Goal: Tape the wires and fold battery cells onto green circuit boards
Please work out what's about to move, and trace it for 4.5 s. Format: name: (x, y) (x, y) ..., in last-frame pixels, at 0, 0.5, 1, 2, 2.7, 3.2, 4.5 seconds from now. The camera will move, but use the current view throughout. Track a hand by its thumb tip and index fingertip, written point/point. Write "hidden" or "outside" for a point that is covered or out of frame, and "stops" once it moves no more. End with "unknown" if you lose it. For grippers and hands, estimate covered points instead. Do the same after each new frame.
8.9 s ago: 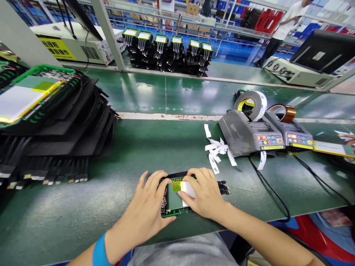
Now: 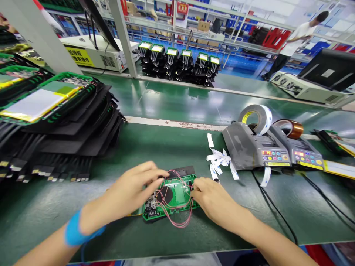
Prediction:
green circuit board housing with red wires: (171, 198) (171, 205) (173, 199) (175, 193) (179, 194) hidden (173, 198)
left hand: (161, 180)/(169, 175) (191, 191)/(190, 192) (184, 172)/(183, 178) (153, 210)/(174, 211) (167, 212)/(178, 208) unknown
right hand: (196, 197)/(198, 202) (197, 199)/(195, 202) (202, 194)/(198, 195) (201, 211)/(199, 205) (194, 213)/(198, 206) (275, 173)/(271, 175) (178, 206)/(178, 193)

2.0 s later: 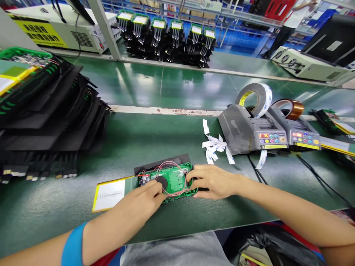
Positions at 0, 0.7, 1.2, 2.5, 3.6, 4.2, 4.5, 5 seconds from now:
white-backed tape strip: (262, 159) (262, 159) (263, 159) hidden (172, 185) stops
left hand: (145, 201)/(168, 200) (160, 202)/(172, 196) unknown
right hand: (194, 198)/(193, 192) (188, 200)/(192, 193) (270, 156)/(266, 158) (172, 195)/(172, 182) (173, 176)/(174, 180) (167, 176)/(170, 179) (170, 175)/(170, 178) (173, 173)/(172, 175)

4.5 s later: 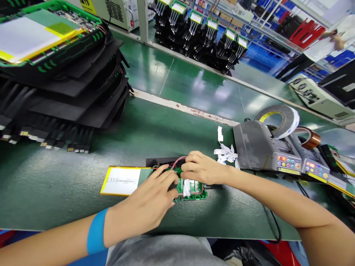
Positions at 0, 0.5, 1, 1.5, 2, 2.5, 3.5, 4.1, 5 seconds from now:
green circuit board housing with red wires: (179, 185) (180, 185) (181, 185) (181, 185) (180, 185) (182, 186) (183, 187) (187, 187) (182, 187)
white-backed tape strip: (186, 186) (187, 186) (189, 184) (189, 185) (188, 186) (190, 186) (211, 213) (237, 169) (237, 169)
left hand: (173, 200)/(174, 204) (175, 202)/(177, 200) (175, 200)/(176, 202) (175, 201)/(177, 199) (175, 201)/(174, 200) (176, 201)/(177, 200) (176, 202)/(179, 202) (181, 202)/(182, 203) (167, 192)/(169, 204)
right hand: (185, 174)/(182, 177) (188, 173)/(184, 174) (187, 172)/(183, 175) (188, 173)/(185, 173) (190, 176)/(186, 175) (192, 176)/(187, 175) (219, 198)/(213, 203) (215, 195)/(212, 190) (202, 205)/(199, 203)

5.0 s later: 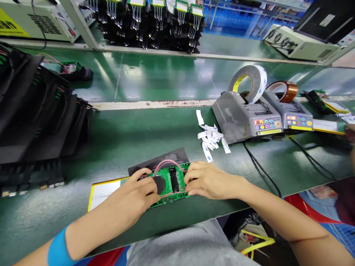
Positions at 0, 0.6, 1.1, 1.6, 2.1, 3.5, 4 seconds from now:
left hand: (150, 196)/(156, 207) (156, 201)/(156, 208) (156, 199)/(157, 207) (156, 202)/(166, 194) (159, 176)/(160, 177) (150, 180)/(170, 172) (151, 180)/(169, 172)
right hand: (188, 196)/(188, 194) (196, 199)/(189, 190) (193, 200)/(188, 191) (194, 201)/(191, 191) (185, 173)/(181, 164) (189, 166)/(181, 163) (183, 185)/(174, 171)

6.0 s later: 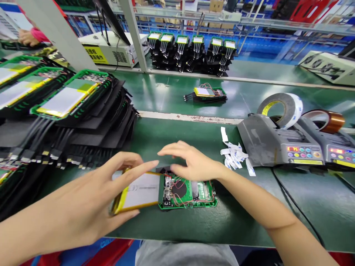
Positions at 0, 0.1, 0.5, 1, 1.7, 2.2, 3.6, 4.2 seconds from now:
green circuit board housing with red wires: (187, 190) (187, 190) (179, 193) (182, 193) (184, 192) stops
silver battery cell with yellow edges: hidden (152, 184) (195, 188) (202, 190) (204, 186) (205, 188) (206, 187) (202, 189)
right hand: (172, 167)/(156, 156) (164, 208)/(154, 158) (192, 215)/(203, 173) (203, 212)/(211, 174) (208, 204)/(212, 174) (207, 209)/(212, 176) (208, 210)/(214, 176) (206, 209)/(200, 175)

